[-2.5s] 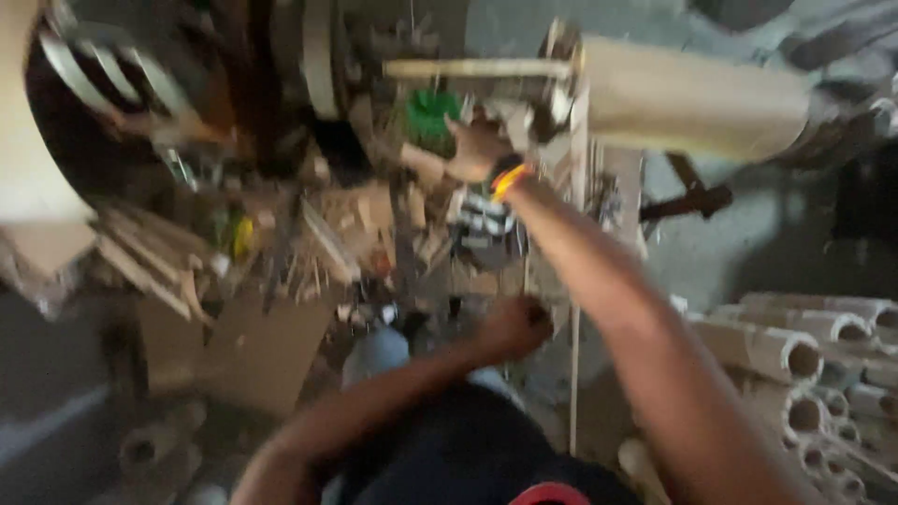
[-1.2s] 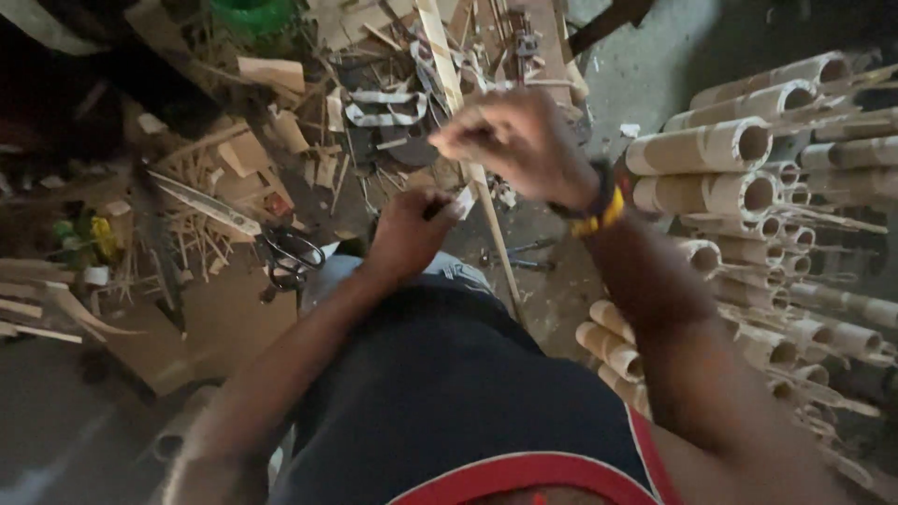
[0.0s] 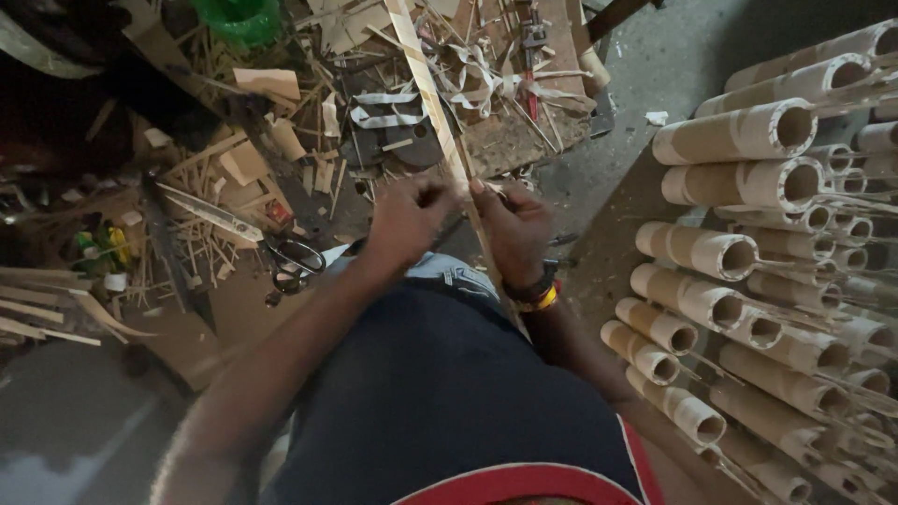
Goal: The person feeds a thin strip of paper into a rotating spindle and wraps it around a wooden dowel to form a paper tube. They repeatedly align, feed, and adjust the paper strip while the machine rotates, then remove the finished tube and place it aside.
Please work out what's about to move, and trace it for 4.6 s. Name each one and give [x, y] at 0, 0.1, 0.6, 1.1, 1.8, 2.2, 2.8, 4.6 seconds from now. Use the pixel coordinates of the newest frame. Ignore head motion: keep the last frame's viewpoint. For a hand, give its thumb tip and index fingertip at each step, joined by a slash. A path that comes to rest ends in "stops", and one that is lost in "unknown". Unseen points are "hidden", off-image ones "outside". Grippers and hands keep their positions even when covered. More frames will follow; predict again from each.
long thin wooden stick: [452, 157] [450, 157] [455, 163] [453, 161] [452, 160] [450, 156] [452, 155] [471, 92]
left hand: [459, 195]/[453, 194] [472, 211]/[465, 205] [468, 213]/[465, 222] [463, 203]/[458, 202] [460, 203]/[456, 207] [418, 206]/[414, 210] [362, 215]/[366, 215] [497, 185]/[471, 115]
right hand: [479, 185]/[489, 213] [481, 187]/[488, 211] [481, 184]/[473, 190] [479, 188]/[467, 200] [485, 189]/[475, 193] [465, 189]/[461, 215] [458, 200]/[462, 201] [437, 176]/[427, 147]

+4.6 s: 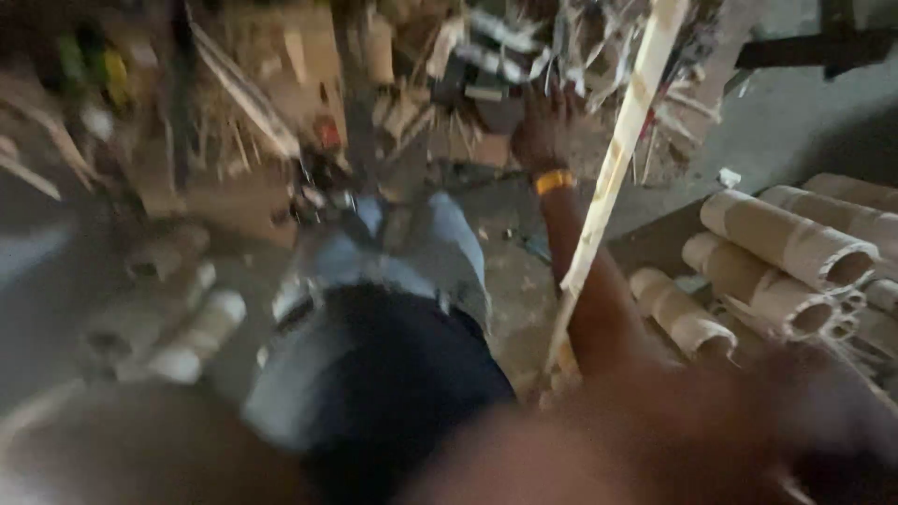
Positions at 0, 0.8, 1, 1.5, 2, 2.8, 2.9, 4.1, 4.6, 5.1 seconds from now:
long thin wooden stick: [612, 175] [612, 175] [612, 175] [612, 175] [612, 175] [612, 175] [612, 175] [612, 175] [612, 175] [582, 245]
long white paper strip: [498, 49] [450, 246] [417, 214] [298, 161] [207, 160] [339, 161] [364, 166] [426, 180] [508, 222] [449, 186]
left hand: [750, 481]/[794, 389] [457, 238]/[433, 233] [368, 218]/[370, 210] [213, 204]/[223, 164] [116, 222]/[101, 219] [283, 236]/[305, 205] [308, 244]/[327, 225] [427, 297]/[377, 230] [484, 289]/[501, 275] [456, 234]/[470, 205]
right hand: [514, 152]/[521, 113] [478, 248]/[475, 218] [504, 238]/[497, 214] [544, 72]/[557, 14] outside [348, 210]/[357, 171] [383, 209]/[406, 167] [542, 322]/[529, 298] [628, 307]/[629, 284] [576, 260]/[570, 256]

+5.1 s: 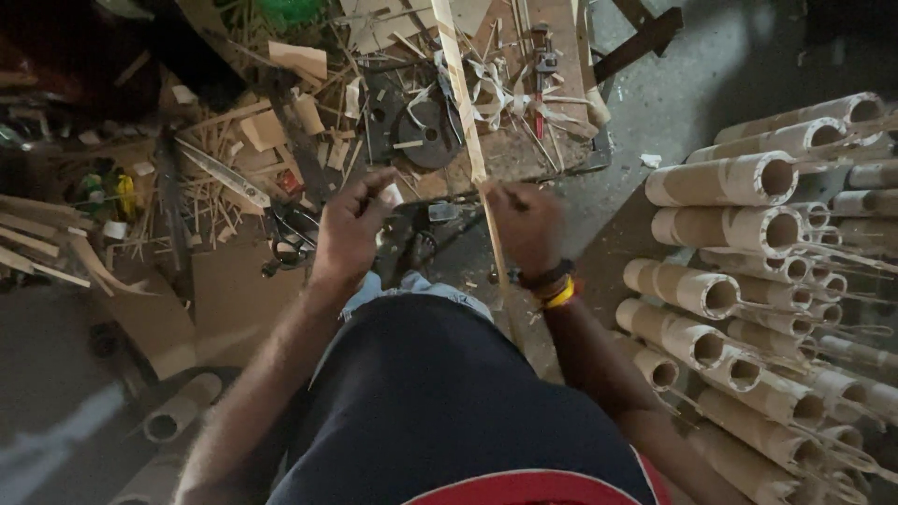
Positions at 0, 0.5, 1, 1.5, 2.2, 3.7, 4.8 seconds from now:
long white paper strip: [391, 196] [412, 184] [458, 166] [466, 172] [457, 173] [452, 190] [449, 206]
left hand: [392, 196]/[396, 174] [397, 185]/[402, 167] [447, 163]/[447, 151] [466, 172]/[457, 162] [455, 175]/[438, 173] [459, 192]/[446, 200] [432, 222]/[422, 235]
right hand: [489, 184]/[487, 189] [481, 186]/[471, 202] [510, 166]/[489, 170] [496, 166]/[497, 176] [490, 163]/[479, 171] [490, 200]/[471, 207] [486, 192]/[470, 196]

